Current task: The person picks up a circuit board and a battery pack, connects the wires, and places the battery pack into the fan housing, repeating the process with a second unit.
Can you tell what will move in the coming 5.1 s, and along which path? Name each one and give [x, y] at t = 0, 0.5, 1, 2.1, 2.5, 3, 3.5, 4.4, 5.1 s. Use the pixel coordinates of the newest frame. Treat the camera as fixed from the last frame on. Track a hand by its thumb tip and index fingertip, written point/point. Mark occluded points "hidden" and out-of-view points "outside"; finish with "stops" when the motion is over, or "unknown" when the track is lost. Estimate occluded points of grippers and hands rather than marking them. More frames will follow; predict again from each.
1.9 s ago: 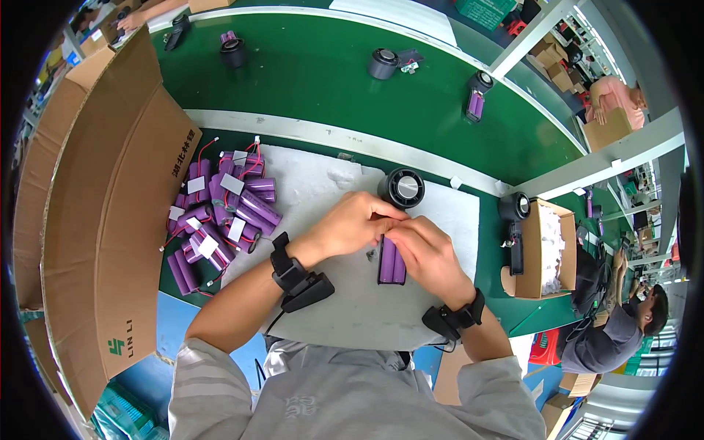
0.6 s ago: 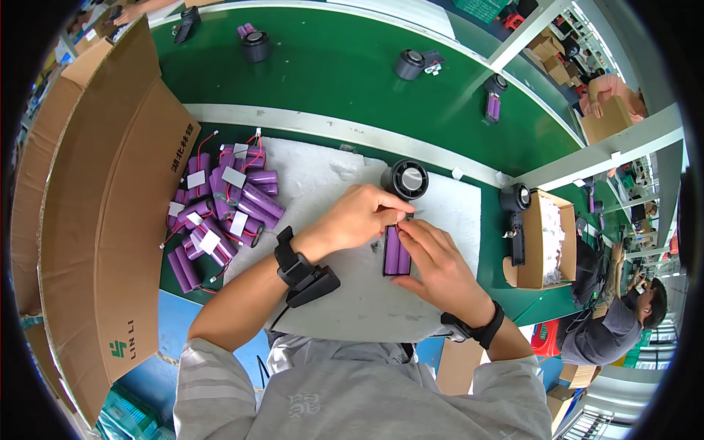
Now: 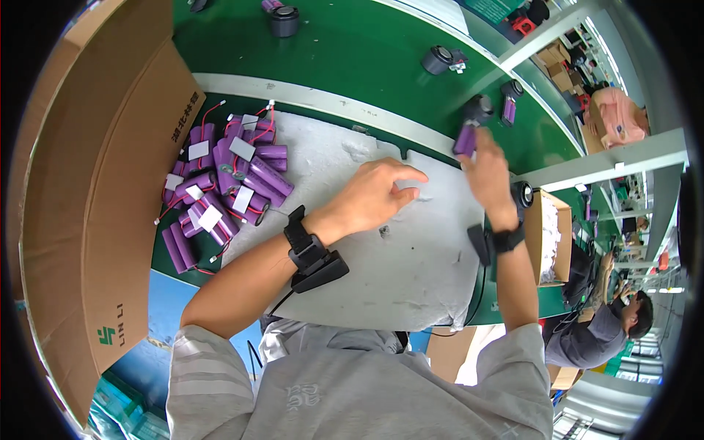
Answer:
black handheld fan with purple battery: [472, 124] [497, 137] [535, 158] stops
black handheld fan housing: [443, 59] [442, 62] [421, 161] [411, 217] [415, 219] [422, 218] stops
purple battery pack: [236, 152] [236, 152] [236, 152] [231, 138] [433, 214] [442, 211] [432, 190] [430, 196] [435, 195]
left hand: [414, 193]/[421, 178] [421, 193]/[425, 183] [378, 106]/[384, 114] [415, 220]/[407, 209] [424, 187]/[425, 177] [425, 215]/[447, 188] [413, 185]/[433, 172] [406, 192]/[437, 182] [412, 194]/[438, 176]
right hand: [462, 160]/[479, 129] [440, 64]/[453, 52] [464, 158]/[437, 117] [328, 86]/[336, 90] [494, 169]/[476, 180] [500, 199]/[478, 198] [463, 202]/[471, 184] [448, 211]/[456, 203] [476, 201]/[474, 185]

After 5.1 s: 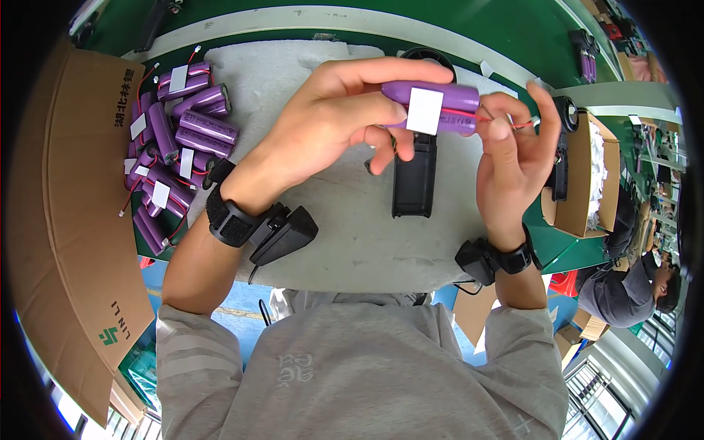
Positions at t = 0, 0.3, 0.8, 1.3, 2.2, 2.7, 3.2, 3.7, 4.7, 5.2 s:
black handheld fan housing: [418, 145] [418, 145] [418, 145] [416, 132] [418, 134] [418, 134] [414, 139] [420, 136] [428, 134] [428, 135]
purple battery pack: [430, 109] [450, 123] [470, 156] [448, 164] [445, 165] [448, 167] [443, 176] [448, 181] stops
small green circuit board: hidden hidden [382, 138] [394, 138] [392, 145] [390, 142] [391, 133] [396, 134] [405, 135] [406, 134]
left hand: [397, 112]/[441, 82] [433, 134]/[458, 102] [387, 153]/[388, 134] [383, 154]/[397, 138] [382, 157]/[402, 156] [388, 156]/[402, 152] [396, 151]/[401, 142] [423, 160]/[417, 150] [402, 160]/[416, 140] [401, 159]/[419, 135]
right hand: [503, 118]/[498, 94] [530, 118]/[490, 85] [427, 144]/[426, 130] [411, 161]/[412, 148] [414, 165]/[415, 153] [416, 164]/[418, 151] [431, 155]/[423, 150] [427, 151]/[431, 150] [425, 161]/[426, 158] [425, 157]/[428, 154]

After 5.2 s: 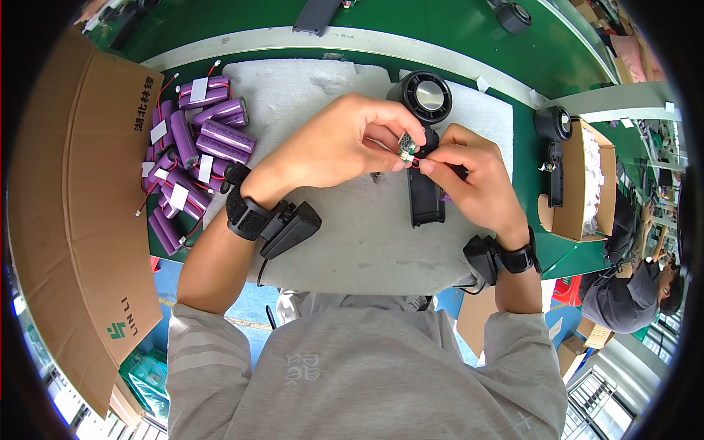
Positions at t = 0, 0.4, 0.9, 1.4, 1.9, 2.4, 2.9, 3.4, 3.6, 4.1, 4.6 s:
small green circuit board: [407, 146] [412, 141] [418, 140] [421, 139] [426, 135] [430, 137] [430, 140] [420, 161] [420, 163] [418, 153] [418, 151]
left hand: [403, 169]/[419, 147] [405, 161]/[419, 135] [406, 156]/[428, 130] [404, 152]/[425, 127] [406, 148]/[416, 130] [406, 150]/[419, 134] [406, 151]/[416, 135] [399, 164]/[411, 142] [400, 163]/[411, 144] [399, 158]/[406, 145] [397, 153]/[414, 145]
right hand: [425, 168]/[428, 165] [425, 167]/[429, 166] [422, 165]/[428, 163] [425, 153]/[434, 128] [425, 152]/[437, 122] [425, 149]/[432, 121] [424, 153]/[428, 127] [429, 165]/[427, 147] [429, 165]/[428, 153] [428, 159]/[429, 143] [427, 156]/[429, 137]

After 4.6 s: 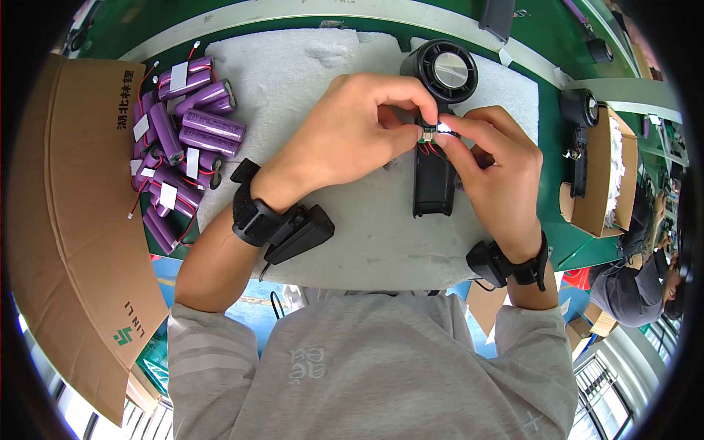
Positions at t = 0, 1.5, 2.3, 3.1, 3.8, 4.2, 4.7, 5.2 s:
black handheld fan housing: [436, 130] [426, 115] [427, 117] [427, 117] [427, 118] [427, 117] [423, 117] [424, 108]
purple battery pack: [463, 186] [463, 186] [467, 164] [466, 164] [468, 164] [467, 164] [471, 166] [475, 186]
black handheld fan housing: [498, 16] [562, 97] [557, 136] stops
small green circuit board: [435, 132] [426, 115] [428, 115] [430, 116] [430, 115] [429, 115] [426, 116] [425, 108]
left hand: [411, 134]/[429, 125] [409, 132]/[431, 111] [406, 127]/[429, 110] [409, 126]/[433, 109] [411, 127]/[438, 107] [409, 129]/[436, 108] [406, 130]/[432, 111] [407, 121]/[433, 101]
right hand: [445, 137]/[447, 116] [556, 132]/[570, 126] [474, 176]/[479, 168] [476, 176]/[482, 169] [484, 168]/[490, 174] [487, 166]/[488, 161] [594, 160]/[593, 140] [456, 183]/[446, 126]

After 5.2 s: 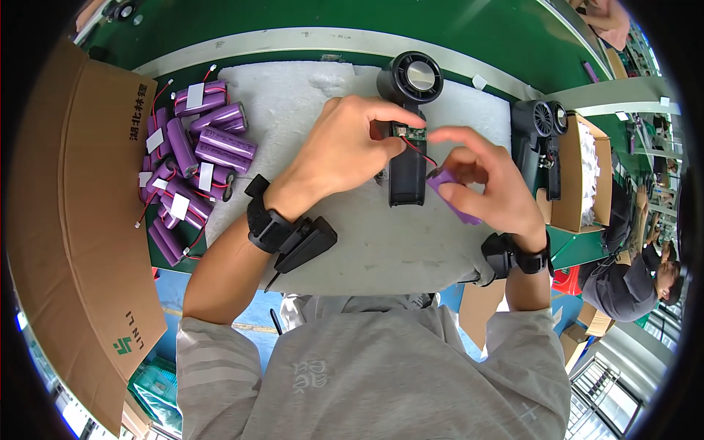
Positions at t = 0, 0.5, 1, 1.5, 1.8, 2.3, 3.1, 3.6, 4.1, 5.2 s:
black handheld fan housing: [408, 132] [414, 119] [423, 119] [414, 119] [416, 119] [415, 117] [406, 118] [407, 126] [419, 119] [399, 118]
purple battery pack: [455, 196] [454, 197] [442, 195] [424, 192] [413, 185] [410, 183] [408, 172] [409, 172] [413, 170] [412, 163]
left hand: [394, 144]/[416, 125] [400, 150]/[413, 125] [403, 152]/[415, 128] [404, 149]/[413, 127] [401, 149]/[412, 129] [404, 147]/[413, 130] [400, 150]/[415, 128] [407, 173]/[415, 133] [406, 169]/[416, 129] [412, 151]/[428, 105]
right hand: [438, 195]/[427, 147] [475, 252]/[433, 157] [458, 242]/[426, 165] [428, 227]/[420, 157] [417, 215]/[413, 154] [412, 216]/[412, 157] [409, 207]/[422, 172] [409, 206]/[415, 156] [408, 205]/[420, 151] [423, 192]/[418, 134]

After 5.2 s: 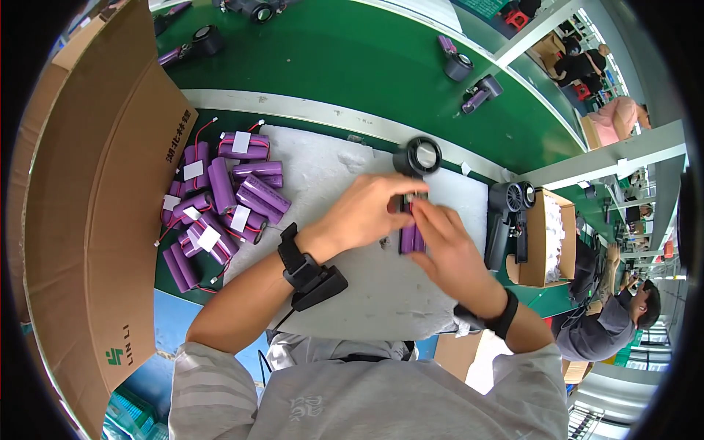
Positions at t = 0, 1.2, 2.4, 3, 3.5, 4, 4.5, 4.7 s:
black handheld fan housing: [415, 198] [481, 124] stops
purple battery pack: [412, 232] [449, 95] stops
black handheld fan with purple battery: [481, 93] [484, 115] [425, 218] [428, 220] stops
small green circuit board: hidden hidden [403, 214] [405, 220] [406, 226] [409, 219] [409, 227] [409, 230]
left hand: [411, 223]/[427, 186] [410, 197]/[409, 173] [392, 222]/[410, 214] [390, 216]/[407, 215] [397, 236]/[415, 223] [400, 229]/[420, 216] [401, 230]/[415, 222] [399, 231]/[411, 227]
right hand: [415, 257]/[417, 209] [485, 113]/[483, 116] [411, 233]/[413, 213] [408, 234]/[416, 230] [412, 238]/[421, 235] [410, 238]/[416, 225] [410, 246]/[415, 230] [414, 242]/[418, 232]

